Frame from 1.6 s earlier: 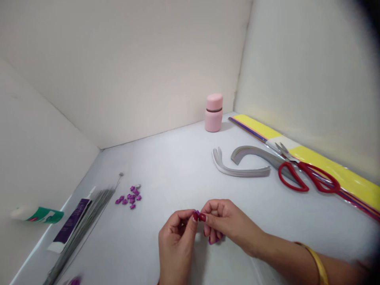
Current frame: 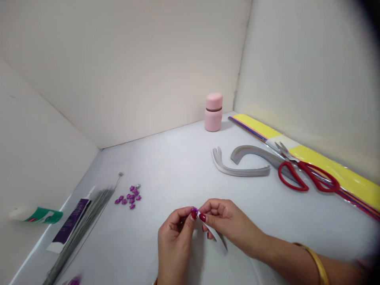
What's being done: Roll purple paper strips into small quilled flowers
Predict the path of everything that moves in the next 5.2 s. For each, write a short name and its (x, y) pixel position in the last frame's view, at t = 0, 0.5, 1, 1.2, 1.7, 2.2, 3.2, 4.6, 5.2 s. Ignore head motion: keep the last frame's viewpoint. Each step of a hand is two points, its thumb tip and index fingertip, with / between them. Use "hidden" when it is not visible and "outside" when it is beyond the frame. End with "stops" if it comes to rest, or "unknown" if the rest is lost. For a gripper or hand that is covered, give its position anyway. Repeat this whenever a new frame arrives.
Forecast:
left hand: (195, 213)/(196, 212) (194, 218)/(201, 214) (194, 216)/(200, 213) (195, 215)/(201, 214) (199, 214)/(202, 217) (197, 213)/(197, 217) (195, 214)/(194, 214) (198, 214)/(197, 214) (194, 219)/(201, 217)

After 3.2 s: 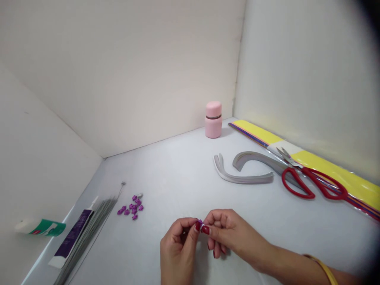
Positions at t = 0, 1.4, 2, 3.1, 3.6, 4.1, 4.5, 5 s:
left hand: (198, 224)/(198, 225) (202, 224)/(201, 224) (198, 230)/(205, 227) (201, 226)/(202, 222) (197, 221)/(197, 222) (197, 222)/(197, 221) (200, 230)/(208, 225) (199, 223)/(200, 223)

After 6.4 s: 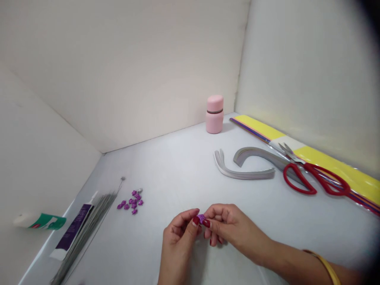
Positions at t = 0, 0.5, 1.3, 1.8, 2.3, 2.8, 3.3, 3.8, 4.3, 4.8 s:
left hand: (199, 217)/(200, 215) (202, 222)/(201, 215) (197, 218)/(197, 216) (196, 222)/(199, 218) (201, 220)/(199, 218) (199, 218)/(201, 212) (207, 223)/(210, 214) (206, 217)/(204, 204) (209, 218)/(205, 209) (202, 216)/(204, 211)
right hand: (201, 222)/(206, 229) (203, 218)/(205, 227) (202, 219)/(206, 227) (202, 221)/(203, 224) (203, 221)/(206, 226) (203, 221)/(206, 223) (204, 221)/(207, 221) (206, 214)/(208, 214) (206, 216)/(211, 217) (205, 217)/(207, 218)

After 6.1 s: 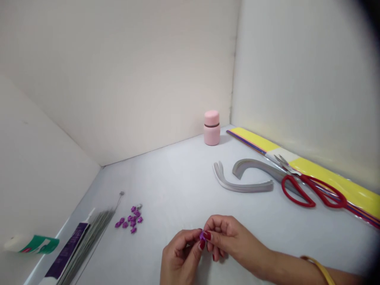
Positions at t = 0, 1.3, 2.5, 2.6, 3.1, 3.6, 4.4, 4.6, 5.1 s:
right hand: (203, 232)/(207, 239) (203, 235)/(205, 234) (204, 239)/(206, 228) (204, 237)/(205, 227) (205, 237)/(206, 227) (205, 237)/(206, 227) (204, 234)/(206, 228) (205, 236)/(206, 228) (206, 239)/(207, 234)

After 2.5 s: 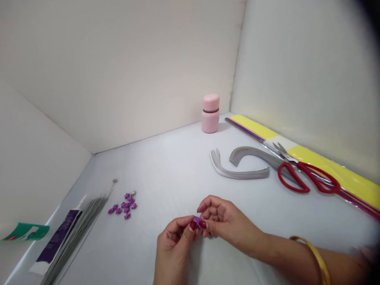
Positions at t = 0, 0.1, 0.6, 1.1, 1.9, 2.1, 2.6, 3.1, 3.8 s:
left hand: (197, 222)/(197, 221) (198, 222)/(198, 221) (199, 223)/(198, 219) (200, 224)/(200, 218) (201, 224)/(201, 220) (202, 225)/(201, 221) (203, 229)/(205, 223) (201, 226)/(202, 221) (199, 225)/(198, 220)
right hand: (198, 224)/(201, 214) (199, 223)/(201, 213) (200, 223)/(201, 213) (200, 223)/(201, 213) (199, 220)/(202, 214) (200, 222)/(201, 214) (201, 225)/(202, 219) (201, 220)/(198, 218) (201, 217)/(201, 225)

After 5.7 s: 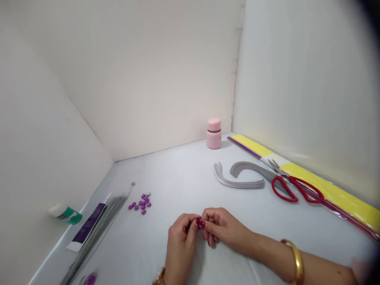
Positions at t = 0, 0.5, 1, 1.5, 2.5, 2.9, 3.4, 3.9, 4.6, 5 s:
left hand: (199, 218)/(203, 222) (202, 227)/(206, 225) (201, 226)/(207, 228) (199, 225)/(204, 222) unknown
right hand: (199, 222)/(204, 230) (203, 220)/(205, 229) (202, 220)/(205, 229) (200, 220)/(204, 230) (199, 222)/(204, 231) (198, 219)/(203, 228) (197, 216)/(203, 227) (200, 215)/(204, 225) stops

